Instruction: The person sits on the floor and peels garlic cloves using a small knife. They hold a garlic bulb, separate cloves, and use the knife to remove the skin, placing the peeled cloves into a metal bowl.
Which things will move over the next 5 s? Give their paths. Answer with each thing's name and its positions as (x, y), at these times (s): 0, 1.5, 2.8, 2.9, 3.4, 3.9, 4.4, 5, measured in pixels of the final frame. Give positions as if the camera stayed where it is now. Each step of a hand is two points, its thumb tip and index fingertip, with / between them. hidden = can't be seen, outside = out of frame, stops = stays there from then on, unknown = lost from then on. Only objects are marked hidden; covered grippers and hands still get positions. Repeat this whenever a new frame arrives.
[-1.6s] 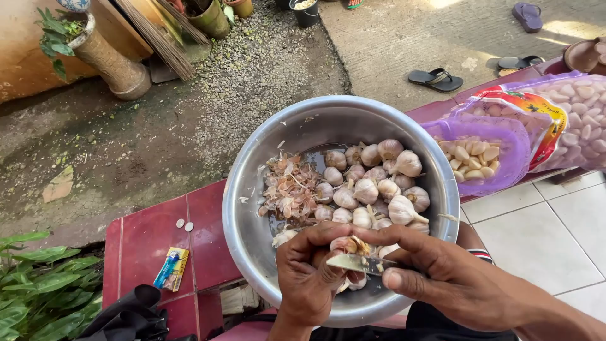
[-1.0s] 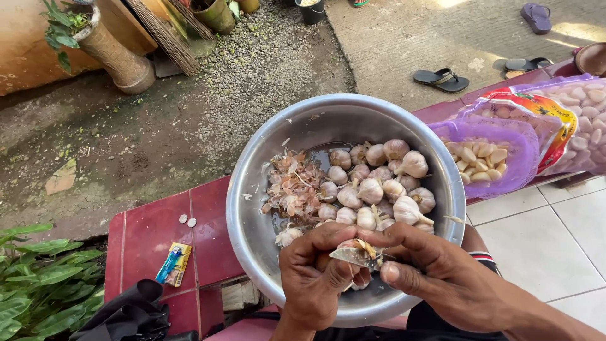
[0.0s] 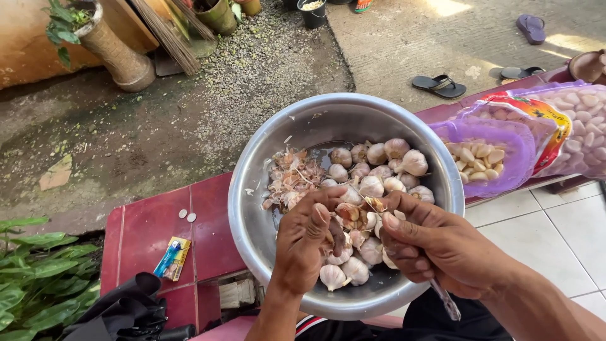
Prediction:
small metal knife: (431, 279) (288, 180) (333, 190) (328, 205) (335, 190) (349, 198) (354, 189) (353, 187)
split garlic bulb: (348, 214) (336, 240) stops
garlic clove: (375, 204) (250, 181) (286, 192) (280, 193) (270, 194) (309, 195) (319, 188) (310, 199)
left hand: (321, 210)/(345, 194) (245, 177)/(250, 187) (273, 193)/(281, 174) (272, 195)/(277, 177) (259, 193)/(275, 177) (292, 211)/(298, 192) (286, 197)/(282, 198) (296, 207)/(299, 208)
right hand: (386, 225)/(381, 216) (262, 194)/(260, 179) (291, 192)/(290, 182) (295, 211)/(292, 184) (298, 209)/(294, 195) (318, 211)/(309, 177) (321, 198)/(316, 178) (320, 203)/(318, 186)

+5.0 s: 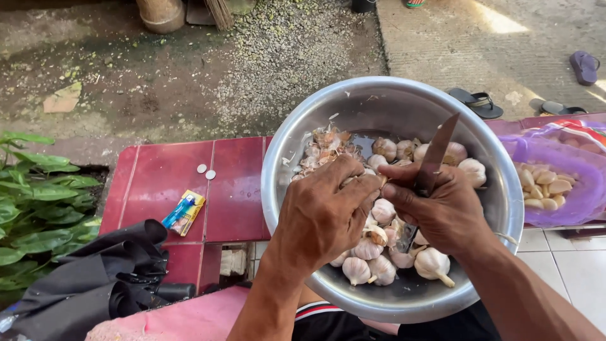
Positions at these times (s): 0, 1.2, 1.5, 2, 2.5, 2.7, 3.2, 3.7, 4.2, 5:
small metal knife: (426, 183) (439, 196) (445, 201) (453, 201) (446, 205) (441, 209) (451, 207) (456, 207) (470, 209) (468, 212)
garlic clove: (381, 185) (396, 193) (402, 202) (406, 201) (402, 202) (395, 203) (402, 209) (408, 207) (416, 201) (416, 199)
left hand: (378, 189)/(375, 191) (383, 196)/(377, 216) (386, 210)/(389, 211) (401, 214)/(395, 199) (387, 206)/(385, 213) (386, 196)/(380, 201) (393, 205)/(393, 209) (400, 213)/(398, 217) (412, 207)/(414, 203) (400, 199)/(394, 206)
right hand: (382, 192)/(383, 173) (399, 204)/(396, 189) (406, 212)/(394, 195) (413, 206)/(409, 193) (407, 213)/(396, 191) (397, 216)/(392, 190) (404, 221)/(405, 210) (417, 210)/(410, 199) (414, 209)/(420, 196) (424, 206)/(421, 181)

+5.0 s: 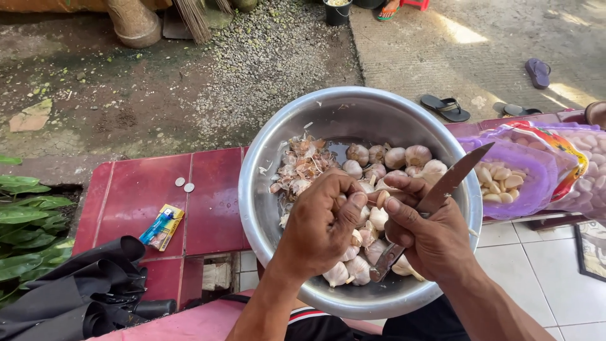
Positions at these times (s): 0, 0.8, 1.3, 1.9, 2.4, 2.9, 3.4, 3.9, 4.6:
small metal knife: (427, 207) (429, 211) (429, 210) (474, 211) (546, 182) (557, 183) (430, 210) (408, 213) (385, 204)
garlic clove: (382, 199) (378, 207) (382, 210) (432, 200) hidden hidden hidden hidden hidden
garlic clove: hidden hidden (339, 205) (330, 199) (323, 195) (325, 185) (359, 197) (359, 198) (363, 209)
left hand: (360, 198)/(357, 206) (362, 212)/(359, 214) (346, 202)/(349, 196) (344, 196)/(348, 189) (342, 194)/(338, 188) (330, 194)/(336, 168) (363, 211)/(361, 186) (363, 210)/(361, 191) (369, 217)/(366, 208)
right hand: (389, 204)/(385, 182) (385, 211)/(390, 205) (389, 215)/(387, 199) (438, 207)/(437, 191) (505, 180)/(509, 159) (527, 181)/(528, 175) (393, 213)/(385, 200) (374, 213)/(370, 201) (356, 205)/(358, 208)

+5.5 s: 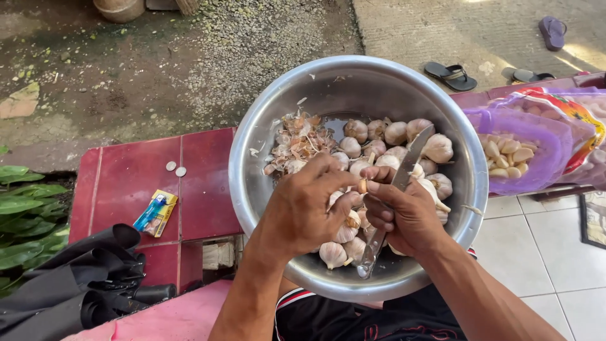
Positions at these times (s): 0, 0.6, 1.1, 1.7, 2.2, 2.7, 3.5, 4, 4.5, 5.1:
small metal knife: (394, 194) (405, 203) (410, 205) (416, 209) (406, 212) (410, 216) (410, 218) (411, 221) (414, 217) (433, 212)
garlic clove: (363, 187) (366, 198) (372, 198) (376, 200) (375, 195) (375, 195) (380, 195) (381, 205) (375, 211) (387, 200)
left hand: (355, 189)/(358, 184) (359, 196)/(355, 194) (362, 205)/(354, 209) (361, 207)/(365, 208) (362, 204)/(361, 207) (363, 208)/(359, 214) (373, 204)/(365, 220) (371, 212)/(366, 221) (350, 195)/(349, 200) (377, 200)/(372, 205)
right hand: (368, 186)/(365, 174) (374, 198)/(372, 188) (379, 200)/(380, 194) (384, 198)/(380, 193) (383, 192)/(382, 192) (379, 206)/(368, 199) (388, 195)/(386, 205) (386, 207)/(370, 209) (382, 214)/(379, 201) (393, 201)/(395, 196)

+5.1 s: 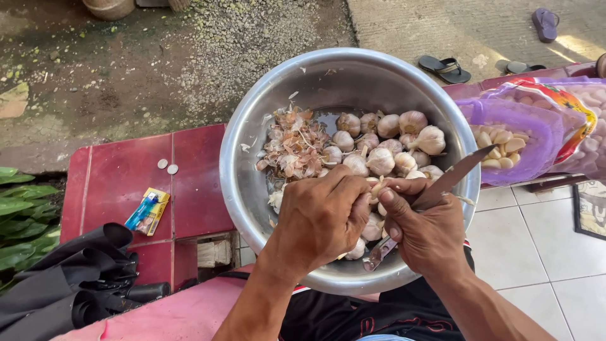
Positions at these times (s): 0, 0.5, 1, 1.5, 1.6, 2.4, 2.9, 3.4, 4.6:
left hand: (365, 191)/(361, 196) (358, 199)/(356, 207) (368, 188)/(364, 186) (378, 201)/(363, 183) (367, 186)/(365, 190) (370, 191)/(361, 200) (364, 191)/(365, 186) (372, 194)/(372, 201) (369, 188)/(364, 195)
right hand: (384, 193)/(386, 187) (374, 207)/(370, 189) (379, 205)/(378, 196) (382, 200)/(387, 191) (383, 202)/(376, 191) (390, 204)/(383, 192) (396, 199)/(389, 183) (391, 197)/(393, 183) (385, 205)/(387, 195)

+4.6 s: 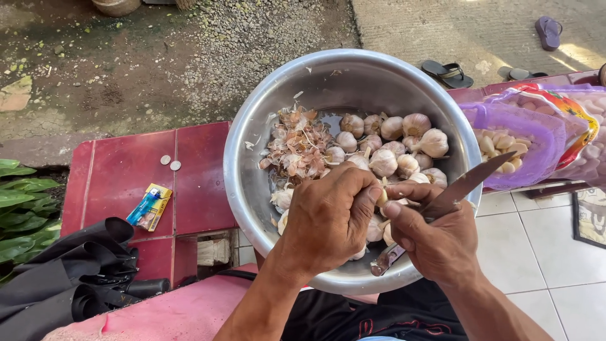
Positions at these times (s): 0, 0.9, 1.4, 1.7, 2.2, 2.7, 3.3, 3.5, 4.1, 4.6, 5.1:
small metal knife: (437, 207) (439, 207) (447, 209) (573, 168) (490, 166) (382, 186) (382, 172) (381, 173) (386, 185) (383, 182) (399, 177)
garlic clove: (382, 197) (390, 201) (398, 199) (521, 149) hidden hidden hidden hidden hidden hidden hidden
garlic clove: hidden hidden hidden hidden hidden (289, 154) (340, 168) (347, 170) (357, 182) (349, 181) (356, 171)
left hand: (374, 187)/(370, 193) (388, 194)/(389, 186) (357, 168)/(357, 169) (348, 170)/(345, 169) (315, 179)/(330, 148) (301, 152)/(304, 145) (329, 160)/(334, 159) (338, 170)/(341, 162) (350, 172)/(353, 178) (323, 151)/(333, 150) (346, 169)/(347, 171)
right hand: (389, 205)/(390, 196) (395, 202)/(400, 197) (404, 207)/(404, 190) (525, 153)/(526, 152) (447, 169)/(439, 175) (350, 188)/(349, 181) (345, 175)/(346, 170) (349, 176)/(350, 170) (360, 167)/(361, 170) (355, 177)/(353, 171) (366, 173)/(368, 167)

